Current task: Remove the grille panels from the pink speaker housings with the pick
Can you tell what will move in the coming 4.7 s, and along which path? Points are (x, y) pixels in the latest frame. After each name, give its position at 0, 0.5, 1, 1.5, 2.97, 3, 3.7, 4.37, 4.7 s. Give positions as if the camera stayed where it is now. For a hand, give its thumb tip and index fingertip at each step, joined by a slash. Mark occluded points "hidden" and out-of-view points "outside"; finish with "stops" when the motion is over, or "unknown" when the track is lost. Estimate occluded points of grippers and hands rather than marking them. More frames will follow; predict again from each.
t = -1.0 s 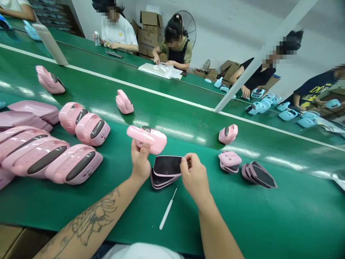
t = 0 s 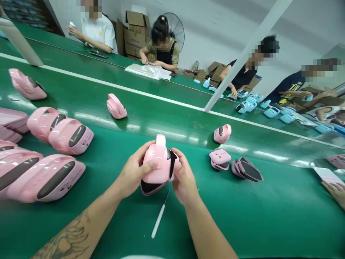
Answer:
pink speaker housing with handle: (157, 161) (165, 158) (157, 161) (157, 166) stops
pink grille panel with black backing: (173, 165) (180, 162) (168, 165) (166, 173) (164, 176) stops
left hand: (158, 159)/(160, 145) (168, 186)/(160, 141) (166, 179)/(156, 141) (164, 177)/(161, 147) (169, 173)/(160, 149) (168, 173)/(160, 149) (169, 170)/(161, 150) (168, 169)/(161, 150) (167, 172)/(158, 149)
right hand: (177, 160)/(171, 151) (183, 158)/(171, 149) (176, 170)/(175, 148) (151, 195)/(172, 153) (156, 189)/(171, 153) (156, 189)/(170, 153) (153, 195)/(169, 153) (152, 193)/(167, 152) (153, 190)/(166, 153)

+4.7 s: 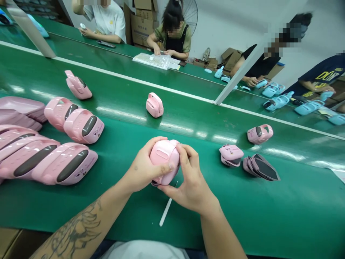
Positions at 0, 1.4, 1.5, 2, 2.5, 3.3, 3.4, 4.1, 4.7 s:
pink speaker housing with handle: (164, 160) (162, 163) (163, 164) (164, 163) (148, 146) (173, 163) (174, 165) (182, 177) (175, 177)
pink grille panel with black backing: (172, 168) (168, 176) (168, 177) (169, 174) (152, 154) (168, 180) (169, 182) (177, 195) (172, 197)
left hand: (177, 165)/(166, 141) (177, 164)/(168, 145) (177, 164)/(169, 144) (178, 160)/(169, 143) (129, 157)/(139, 124) (167, 182)/(166, 143) (168, 183)/(167, 143) (175, 202)/(175, 155) (165, 194)/(166, 149)
right hand: (162, 182)/(175, 145) (164, 182)/(171, 151) (164, 182)/(171, 151) (159, 187)/(171, 148) (182, 160)/(170, 145) (183, 179)/(179, 154) (183, 181)/(182, 154) (190, 193)/(193, 160) (185, 197)/(187, 159)

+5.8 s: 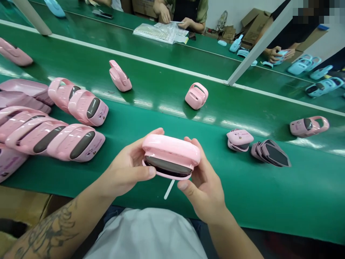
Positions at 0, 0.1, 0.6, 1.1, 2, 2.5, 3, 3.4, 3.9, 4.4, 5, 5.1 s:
pink speaker housing with handle: (171, 156) (170, 155) (185, 161) (181, 162) (183, 147) (173, 146) (187, 148) (193, 156) (210, 188) (211, 195) (208, 182) (208, 183)
pink grille panel with black backing: (168, 176) (167, 175) (181, 179) (179, 181) (180, 153) (169, 139) (198, 155) (206, 166) (215, 198) (213, 195) (210, 191) (210, 192)
left hand: (160, 168)/(164, 133) (160, 168)/(163, 134) (174, 182)/(173, 140) (173, 177)/(172, 141) (171, 150)/(181, 130) (151, 119)/(172, 137) (207, 178)/(192, 129) (203, 181)/(199, 138) (213, 213)/(221, 176) (214, 216)/(219, 182) (211, 198)/(211, 165) (211, 199)/(211, 165)
right hand: (178, 181)/(192, 142) (178, 179)/(191, 141) (192, 178)/(197, 146) (195, 186)/(193, 147) (207, 152)/(186, 141) (201, 155)/(184, 139) (205, 152)/(182, 147) (212, 167)/(211, 143) (209, 203)/(216, 172) (215, 206)/(202, 171) (212, 193)/(208, 167) (213, 195)/(211, 166)

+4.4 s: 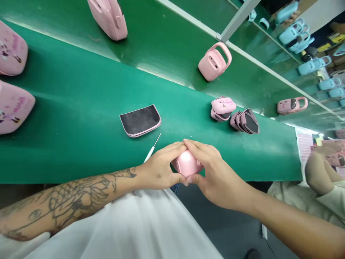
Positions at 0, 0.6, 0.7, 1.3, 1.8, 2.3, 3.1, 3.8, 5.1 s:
pink speaker housing with handle: (188, 163) (186, 151) (186, 152) (192, 153) (204, 127) (245, 122) (248, 49) (269, 85) (269, 85)
pink grille panel with black backing: (189, 163) (187, 161) (187, 162) (192, 166) (179, 127) (213, 123) (239, 103) (259, 88) (259, 88)
pink speaker housing with handle: (214, 63) (214, 63) (214, 63) (214, 63) (214, 63) (214, 63) (235, 85) (78, 80) (28, 64)
pink grille panel with black backing: (140, 120) (140, 120) (140, 120) (140, 120) (140, 120) (140, 120) (140, 120) (137, 122) (196, 80)
left hand: (189, 181)/(197, 151) (188, 167)/(191, 135) (187, 167)/(191, 135) (194, 182)/(194, 132) (193, 97)/(207, 111) (257, 105)/(238, 106) (246, 49)/(234, 53) (36, 62)/(65, 53) (164, 54)/(148, 26)
right hand: (190, 173)/(181, 142) (189, 163)/(187, 136) (190, 163)/(191, 136) (199, 173)/(213, 133) (247, 116)/(218, 119) (281, 118)/(252, 112) (248, 72)/(249, 74) (152, 109)/(150, 108) (218, 79)/(191, 69)

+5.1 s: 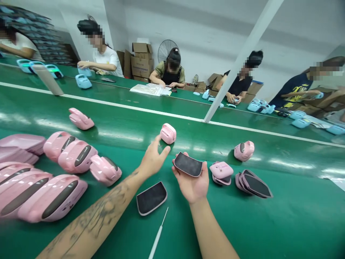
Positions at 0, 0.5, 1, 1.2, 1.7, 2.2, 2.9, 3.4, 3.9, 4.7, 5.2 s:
pink speaker housing with handle: (168, 134) (175, 139) (165, 167) (165, 169) (155, 175) (147, 185) (148, 187) (147, 188) (147, 188) (146, 189) (144, 189)
pink grille panel with black backing: (188, 165) (192, 162) (177, 172) (176, 175) (167, 180) (157, 193) (158, 195) (157, 197) (157, 194) (156, 196) (153, 200)
left hand: (170, 148)/(161, 136) (180, 144)/(174, 132) (168, 177)/(167, 152) (169, 183)/(162, 152) (163, 194)/(154, 160) (153, 190)/(156, 166) (155, 195)/(156, 168) (155, 194)/(156, 168) (158, 187)/(158, 169) (158, 192)/(156, 167) (156, 195)/(154, 168)
right hand: (204, 159)/(186, 154) (205, 157)/(194, 154) (178, 169)/(176, 161) (177, 170)/(174, 162) (174, 176)/(162, 170) (144, 214)/(158, 173) (150, 211)/(157, 174) (148, 213)/(156, 176) (144, 219)/(157, 172) (141, 222)/(156, 173) (144, 214)/(151, 180)

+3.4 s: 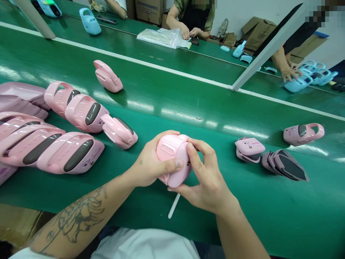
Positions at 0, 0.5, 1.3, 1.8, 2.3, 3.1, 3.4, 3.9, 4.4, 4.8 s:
pink speaker housing with handle: (172, 156) (171, 156) (171, 157) (169, 157) (165, 149) (198, 166) (199, 171) (198, 187) (195, 199) (201, 204)
pink grille panel with black backing: (181, 166) (180, 164) (179, 166) (176, 170) (170, 157) (190, 184) (192, 188) (190, 207) (187, 217) (190, 223)
left hand: (183, 165)/(179, 135) (187, 158)/(180, 137) (187, 162)/(177, 134) (185, 165)/(177, 134) (157, 164)/(165, 120) (194, 180)/(189, 140) (193, 186)/(187, 143) (187, 206)/(186, 154) (180, 213)/(178, 162) (186, 227)/(184, 172)
right hand: (170, 181)/(187, 143) (167, 187)/(187, 139) (164, 189)/(186, 141) (167, 181)/(182, 148) (192, 171)/(192, 138) (209, 181)/(205, 156) (207, 185)/(206, 157) (210, 202)/(213, 168) (207, 224)/(211, 175) (201, 226)/(221, 182)

